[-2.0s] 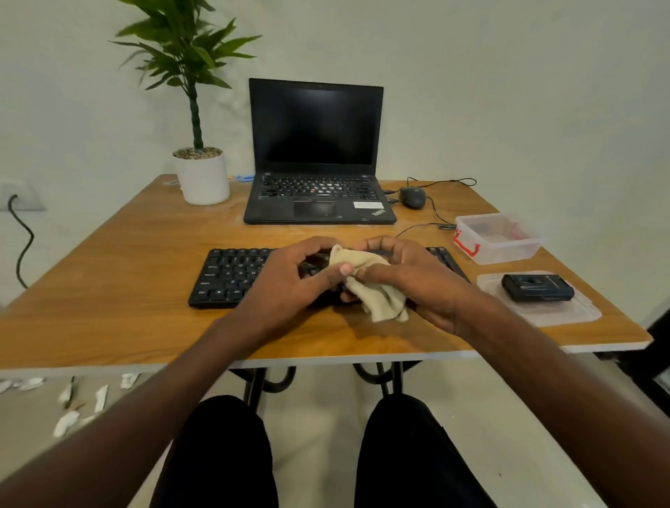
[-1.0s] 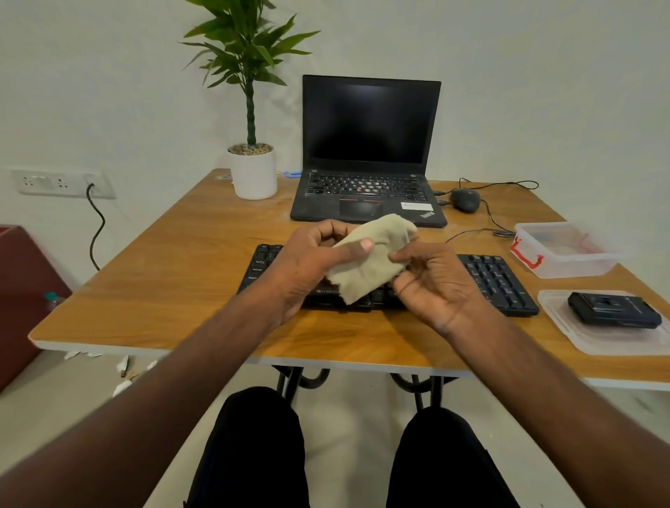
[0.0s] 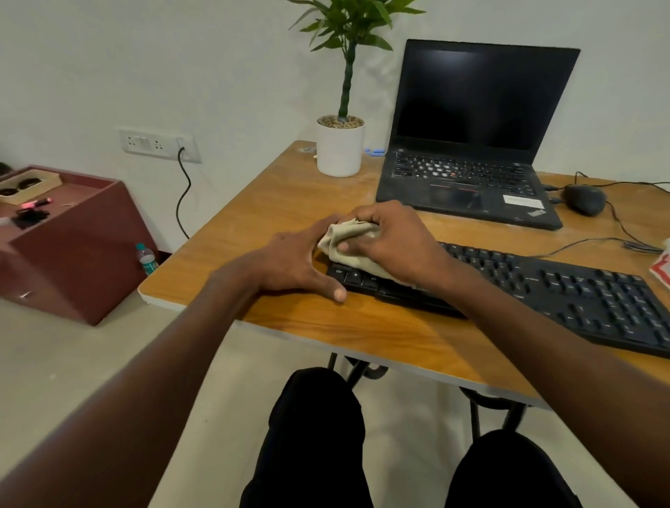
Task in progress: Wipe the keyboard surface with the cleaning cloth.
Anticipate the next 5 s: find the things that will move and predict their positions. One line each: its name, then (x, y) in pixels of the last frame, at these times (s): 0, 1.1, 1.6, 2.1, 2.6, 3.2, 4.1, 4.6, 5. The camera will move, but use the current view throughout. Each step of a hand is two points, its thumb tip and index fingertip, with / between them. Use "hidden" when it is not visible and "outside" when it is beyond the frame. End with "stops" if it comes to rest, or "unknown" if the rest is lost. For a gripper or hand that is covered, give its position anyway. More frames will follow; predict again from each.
beige cleaning cloth: (351, 244) (346, 253) (365, 262) (362, 265) (384, 280) (403, 257) (439, 285) (398, 270) (386, 257)
right hand: (340, 249)/(335, 234) (368, 254)/(338, 246) (382, 258)/(353, 248) (372, 255)/(343, 244) (396, 277)/(367, 267) (410, 254)/(393, 231) (456, 289)/(429, 269) (416, 267)/(393, 247) (405, 253)/(382, 235)

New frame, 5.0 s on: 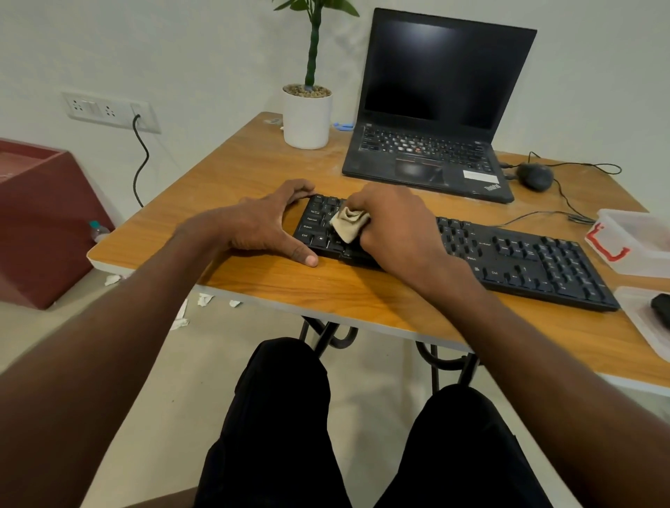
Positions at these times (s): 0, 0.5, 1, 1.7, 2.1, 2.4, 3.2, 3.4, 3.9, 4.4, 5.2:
beige cleaning cloth: (349, 223) (432, 240) (422, 254) (439, 275) (432, 270) (444, 273) (462, 253) (435, 265) (396, 255) (468, 270) (516, 279)
left hand: (316, 261)/(317, 188) (315, 261)/(318, 187) (347, 274)/(350, 190) (353, 277)/(354, 190) (356, 272)/(349, 191) (354, 270)/(348, 191) (421, 281)/(397, 216) (421, 276)/(397, 217) (415, 274)/(398, 219) (429, 276)/(414, 220) (422, 273)/(429, 249)
right hand: (367, 219)/(345, 201) (444, 236)/(418, 218) (432, 254)/(406, 239) (442, 279)/(423, 266) (444, 274)/(430, 250) (452, 292)/(439, 266) (475, 272)/(461, 243) (451, 283)/(434, 254) (418, 277)/(402, 245) (487, 293)/(472, 253) (527, 291)/(522, 262)

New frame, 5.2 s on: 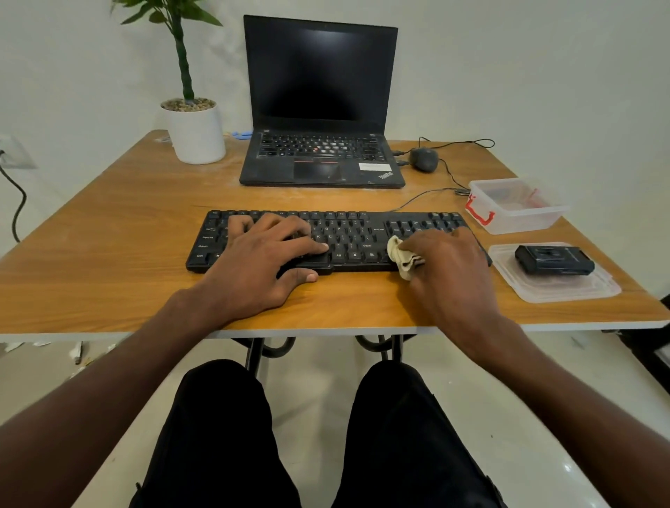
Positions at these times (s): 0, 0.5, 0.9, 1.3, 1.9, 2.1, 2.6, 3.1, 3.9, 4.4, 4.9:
beige cleaning cloth: (403, 258) (405, 252) (401, 252) (402, 268) (413, 254) (403, 266) (443, 254) (432, 254) (432, 250) (449, 257) (469, 245)
left hand: (316, 271)/(323, 246) (346, 262)/(352, 232) (343, 264)/(359, 233) (339, 263)/(362, 236) (339, 262)/(361, 236) (341, 261)/(363, 234) (339, 264)/(360, 239) (406, 264)/(410, 237) (402, 259)/(408, 233) stops
right hand: (413, 267)/(405, 241) (418, 256)/(410, 235) (426, 259)/(407, 236) (416, 279)/(398, 259) (431, 265)/(413, 232) (422, 275)/(395, 241) (455, 264)/(440, 235) (441, 261)/(428, 234) (442, 260)/(430, 238) (459, 256)/(462, 248) (475, 253)/(468, 233)

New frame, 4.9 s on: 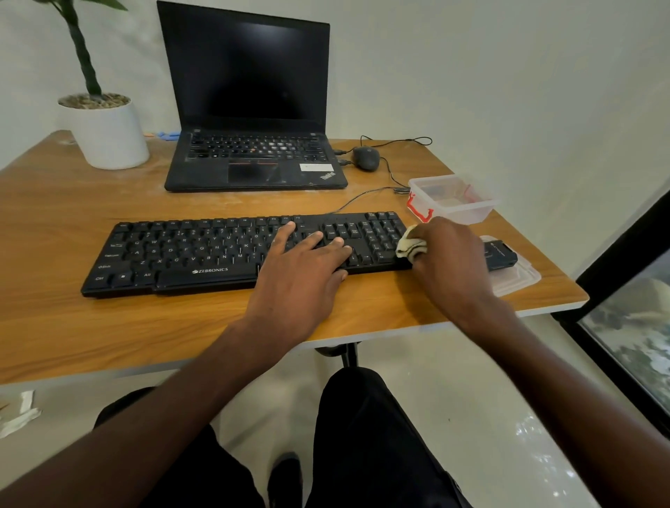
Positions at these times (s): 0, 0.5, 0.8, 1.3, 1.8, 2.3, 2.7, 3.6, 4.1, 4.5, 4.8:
beige cleaning cloth: (409, 244) (391, 246) (392, 208) (410, 245) (373, 226) (159, 267) (146, 311) (340, 295) (336, 247) (444, 239) (498, 252)
left hand: (345, 263)/(350, 238) (344, 261)/(349, 235) (344, 263)/(349, 238) (347, 265)/(350, 239) (304, 246)/(298, 217) (90, 226)/(114, 227) (71, 229)/(109, 250) (330, 232)/(330, 244) (311, 225)/(295, 203) (396, 233)/(400, 214) (468, 239)/(474, 225)
right hand: (415, 252)/(408, 232) (400, 249)/(393, 227) (404, 212)/(391, 198) (425, 252)/(416, 226) (377, 236)/(373, 212) (198, 275)/(178, 246) (205, 311)/(173, 307) (333, 245)/(327, 235) (356, 248)/(373, 220) (468, 218)/(456, 209) (508, 236)/(489, 231)

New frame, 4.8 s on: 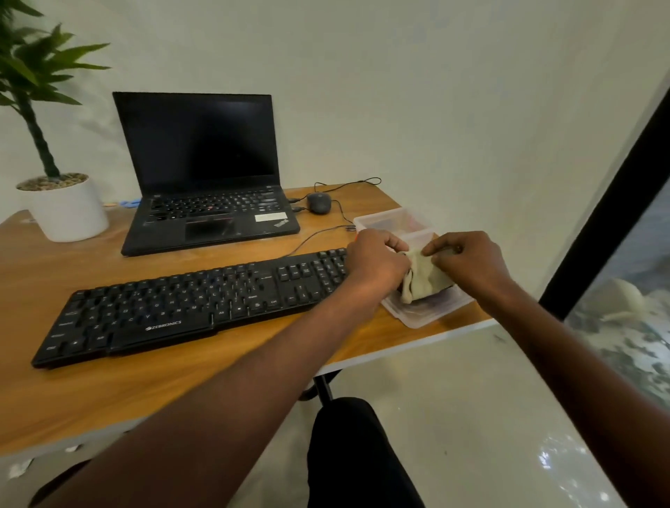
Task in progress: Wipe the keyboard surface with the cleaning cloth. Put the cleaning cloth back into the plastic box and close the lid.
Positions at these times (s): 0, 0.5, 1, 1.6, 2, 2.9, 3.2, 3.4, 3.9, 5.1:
beige cleaning cloth: (423, 275) (410, 277) (410, 277) (410, 277) (410, 277) (434, 252) (414, 202) (403, 189) (400, 220) (397, 246)
black external keyboard: (215, 301) (232, 297) (207, 278) (203, 260) (193, 262) stops
left hand: (403, 267)/(406, 253) (251, 286)/(224, 255) (129, 303)/(59, 289) (133, 276)/(80, 260) (336, 266)/(320, 259) (411, 253)/(402, 257) (388, 201)/(382, 208) (379, 185)/(374, 191) (385, 229)/(377, 224) (408, 275)/(389, 266)
right hand: (439, 259)/(422, 256) (304, 290)/(303, 264) (264, 286)/(270, 256) (258, 274)/(265, 245) (404, 232)/(404, 221) (452, 241)/(451, 231) (426, 193)/(429, 184) (417, 179)/(419, 169) (413, 220)/(407, 215) (422, 280)/(421, 254)

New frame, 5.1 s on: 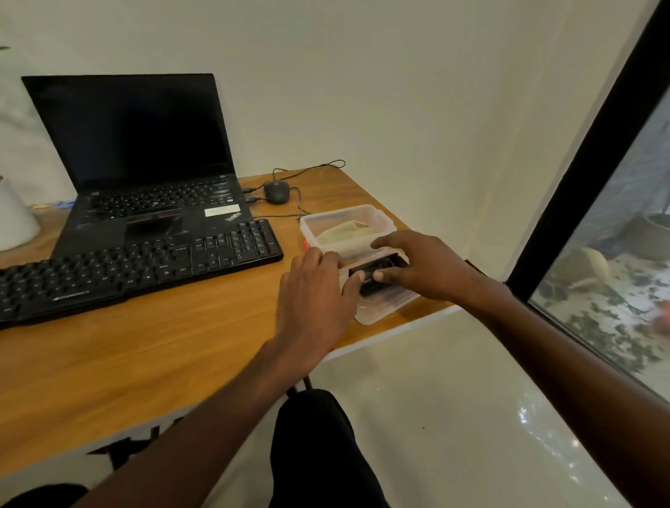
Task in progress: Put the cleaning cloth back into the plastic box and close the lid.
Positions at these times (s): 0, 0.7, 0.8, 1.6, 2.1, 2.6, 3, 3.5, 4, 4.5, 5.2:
small black rectangular device: (377, 274) (350, 211) (343, 222) (349, 228) (349, 228) (349, 228) (349, 228) (349, 228) (349, 228) (349, 228) (346, 236)
clear plastic lid: (383, 296) (383, 296) (383, 296) (380, 287) (365, 194) (349, 219) (348, 226) (343, 224) (346, 225) (347, 221) (342, 233)
left hand: (360, 269)/(342, 259) (323, 253)/(316, 226) (325, 256)/(318, 228) (346, 280)/(331, 301) (308, 218)/(308, 201) (303, 251)/(300, 224) (307, 244)/(307, 229) (320, 228)/(305, 230) (313, 234)/(291, 212) (321, 246)/(291, 211) (350, 254)/(310, 213)
right hand: (375, 272)/(376, 244) (353, 228)/(348, 200) (350, 232)/(346, 211) (419, 267)/(429, 275) (424, 201)/(414, 175) (395, 223)/(386, 202) (397, 223)/(393, 217) (365, 233)/(359, 222) (362, 238)/(361, 224) (362, 240)/(363, 225) (388, 213)/(371, 215)

